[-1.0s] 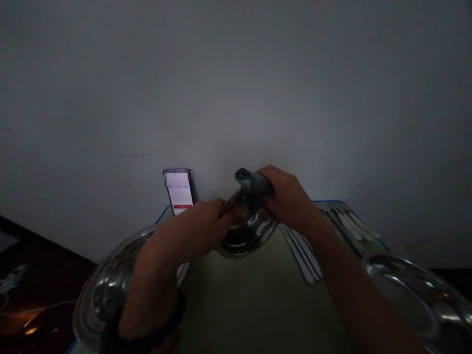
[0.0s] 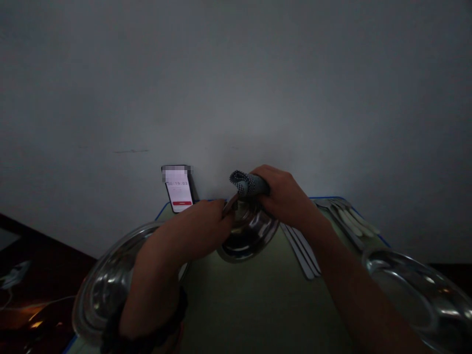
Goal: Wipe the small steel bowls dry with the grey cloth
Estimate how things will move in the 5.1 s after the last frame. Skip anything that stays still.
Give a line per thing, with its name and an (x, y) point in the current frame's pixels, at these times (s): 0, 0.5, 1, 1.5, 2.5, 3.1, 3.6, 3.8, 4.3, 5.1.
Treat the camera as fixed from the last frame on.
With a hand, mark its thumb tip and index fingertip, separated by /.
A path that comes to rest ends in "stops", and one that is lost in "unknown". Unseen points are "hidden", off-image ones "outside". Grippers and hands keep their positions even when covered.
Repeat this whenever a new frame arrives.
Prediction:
small steel bowl: (247, 227) (248, 228) (247, 227) (248, 228) (248, 228) (248, 228) (248, 228) (248, 228) (248, 228) (231, 172)
grey cloth: (249, 185) (248, 186) (249, 185) (249, 186) (249, 185) (249, 186) (249, 186) (249, 186) (249, 186) (256, 179)
left hand: (238, 213)/(231, 227) (240, 212)/(232, 228) (241, 212)/(233, 227) (242, 211)/(233, 226) (240, 212)/(233, 227) (241, 210)/(234, 226) (240, 211)/(236, 226) (240, 212)/(233, 227) (239, 212)/(234, 228) (219, 177)/(223, 192)
right hand: (260, 192)/(247, 185) (259, 193)/(248, 186) (258, 193)/(248, 187) (258, 193)/(248, 186) (257, 193)/(247, 185) (257, 193)/(248, 186) (256, 194)/(248, 186) (256, 194)/(248, 187) (256, 194)/(247, 186) (253, 171)/(255, 172)

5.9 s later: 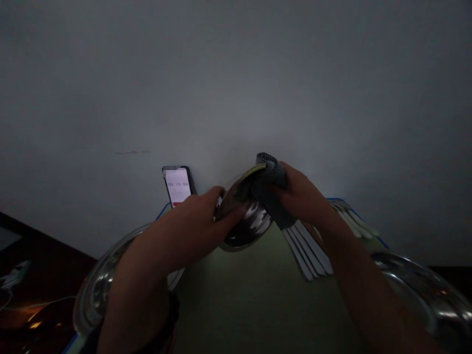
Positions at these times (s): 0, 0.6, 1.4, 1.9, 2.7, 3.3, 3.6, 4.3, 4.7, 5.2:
small steel bowl: (246, 208) (248, 217) (246, 218) (246, 220) (246, 222) (246, 223) (245, 224) (248, 230) stops
grey cloth: (271, 185) (269, 188) (266, 186) (264, 186) (262, 187) (260, 188) (260, 188) (257, 188) stops
right hand: (269, 186)/(263, 177) (270, 190)/(266, 186) (265, 188)/(262, 184) (263, 190)/(260, 185) (263, 191)/(260, 186) (262, 193)/(259, 189) (261, 193)/(258, 189) (256, 197)/(255, 190) stops

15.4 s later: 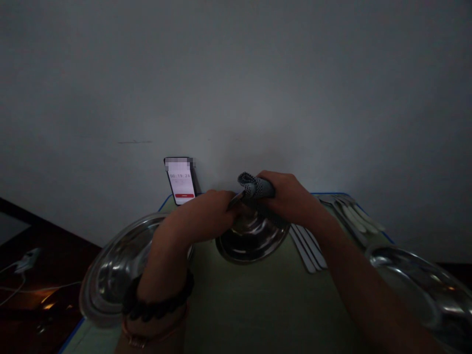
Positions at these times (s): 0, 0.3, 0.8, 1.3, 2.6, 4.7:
small steel bowl: (251, 228) (242, 205) (237, 157) (251, 206) (253, 196) (252, 168)
grey cloth: (256, 188) (263, 177) (263, 183) (266, 177) (273, 172) (284, 163)
left hand: (240, 209)/(239, 213) (228, 192)/(231, 197) (228, 170)/(227, 162) (240, 195)/(232, 183) (239, 184)/(236, 198) (235, 154)/(240, 137)
right hand: (257, 196)/(255, 192) (257, 180)/(259, 170) (259, 173)/(261, 165) (275, 183)/(269, 180) (270, 175)/(269, 169) (279, 166)/(285, 153)

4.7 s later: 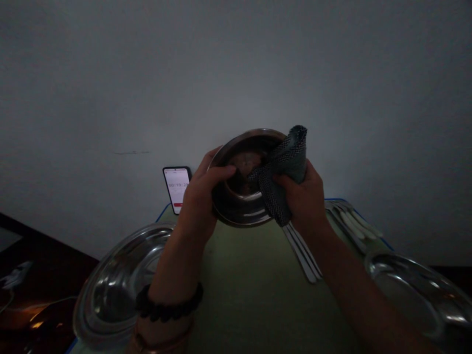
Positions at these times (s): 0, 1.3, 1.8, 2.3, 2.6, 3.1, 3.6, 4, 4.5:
small steel bowl: (251, 178) (252, 178) (252, 178) (252, 177) (252, 177) (252, 182) (251, 217) (248, 221) (238, 198)
grey cloth: (282, 172) (283, 171) (284, 171) (283, 170) (283, 170) (278, 170) (269, 179) (264, 183) (263, 185)
left hand: (233, 167)/(238, 150) (239, 169)/(243, 154) (239, 169)/(243, 154) (240, 171)/(242, 154) (239, 171)/(243, 155) (241, 173)/(242, 163) (259, 183)/(263, 181) (258, 186)/(258, 182) (235, 163)/(237, 159)
right hand: (277, 175)/(282, 162) (277, 173)/(282, 163) (276, 173)/(281, 163) (277, 173)/(282, 163) (277, 174)/(281, 163) (271, 177)/(284, 163) (263, 186)/(272, 184) (259, 190)/(268, 188) (258, 180)/(262, 176)

